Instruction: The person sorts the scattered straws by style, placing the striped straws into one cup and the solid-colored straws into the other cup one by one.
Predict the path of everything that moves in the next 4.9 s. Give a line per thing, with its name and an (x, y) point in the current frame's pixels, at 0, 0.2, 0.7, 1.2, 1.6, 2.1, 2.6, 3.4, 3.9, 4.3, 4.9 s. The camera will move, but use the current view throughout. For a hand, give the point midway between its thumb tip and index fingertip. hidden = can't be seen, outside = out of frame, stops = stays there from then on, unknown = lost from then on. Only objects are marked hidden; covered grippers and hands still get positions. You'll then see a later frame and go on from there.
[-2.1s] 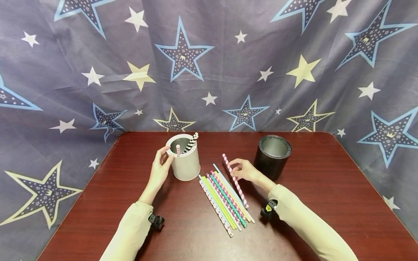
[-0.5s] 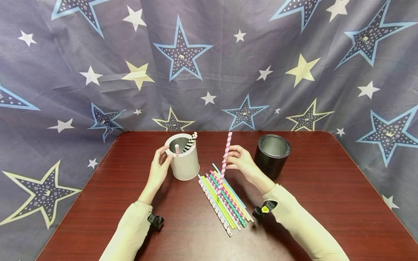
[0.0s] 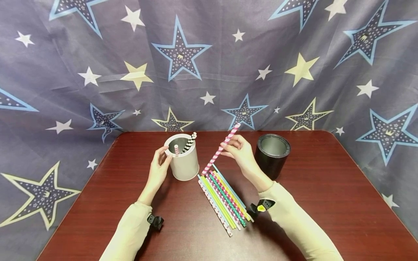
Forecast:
pink and white striped straw: (221, 149) (218, 142) (207, 134) (195, 136) (186, 143) stops
white straw with pink pattern: (216, 208) (216, 208) (216, 208) (216, 208) (216, 208) (216, 208) (216, 208) (216, 208) (215, 208) (214, 209) (208, 212)
right hand: (223, 142) (222, 138) (208, 132) (194, 133) (194, 141) (199, 160) (200, 172) (201, 188) (202, 192) (201, 194) (197, 198)

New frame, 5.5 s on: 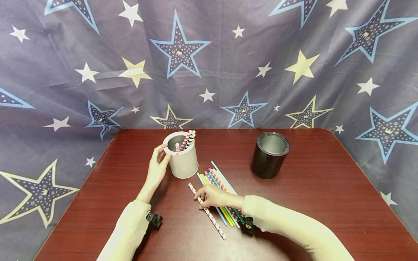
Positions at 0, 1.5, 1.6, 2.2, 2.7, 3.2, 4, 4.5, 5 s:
white straw with pink pattern: (207, 211) (207, 201) (207, 200) (207, 188) (207, 177) (206, 161) (206, 135) (204, 127) (195, 132)
right hand: (193, 203) (196, 189) (197, 187) (199, 175) (201, 164) (203, 149) (208, 131) (204, 122) (194, 129)

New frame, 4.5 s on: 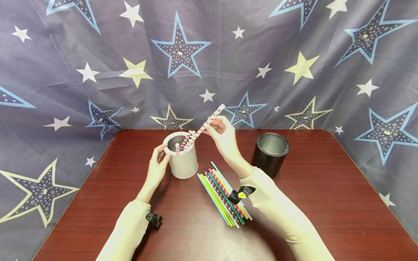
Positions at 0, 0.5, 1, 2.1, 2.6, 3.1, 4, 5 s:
white straw with pink pattern: (204, 127) (195, 132) (178, 143) stops
right hand: (204, 122) (194, 129) (197, 138) (208, 163) (213, 171) (214, 177) (217, 182) (217, 184)

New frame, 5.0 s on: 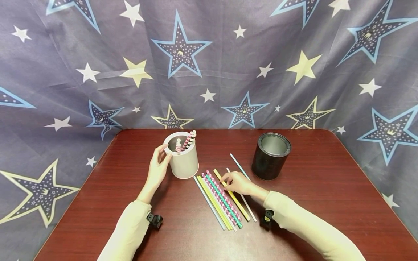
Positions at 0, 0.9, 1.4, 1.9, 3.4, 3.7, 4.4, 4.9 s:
thick yellow straw: (232, 195) (231, 190) (230, 187) (229, 182) (218, 138) (211, 131) (196, 135) (187, 144)
right hand: (218, 184) (220, 178) (220, 173) (221, 168) (220, 133) (215, 128) (195, 131) (193, 137)

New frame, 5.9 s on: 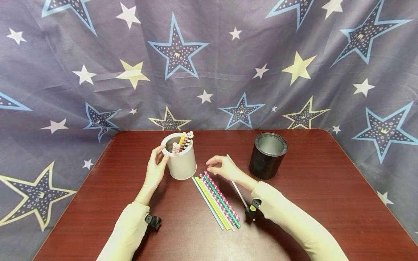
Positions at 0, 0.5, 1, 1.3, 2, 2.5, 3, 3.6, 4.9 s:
hot pink polka-dot straw: (221, 195) (221, 195) (221, 195) (221, 195) (224, 194) (224, 193) (225, 188) (222, 180) (218, 158)
right hand: (204, 166) (207, 180) (210, 185) (210, 186) (211, 186) (211, 184) (214, 178) (216, 166) (220, 147)

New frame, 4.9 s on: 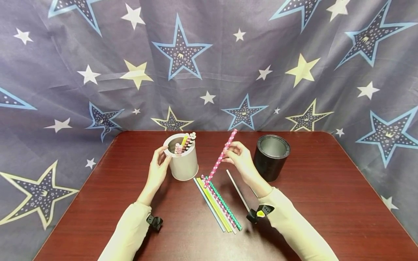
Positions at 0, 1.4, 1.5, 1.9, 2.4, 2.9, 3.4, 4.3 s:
hot pink polka-dot straw: (220, 159) (209, 132) (207, 132) (201, 133) (190, 145) (182, 140) stops
right hand: (222, 149) (212, 127) (210, 126) (202, 129) (196, 133) (201, 142) (203, 157) (206, 174)

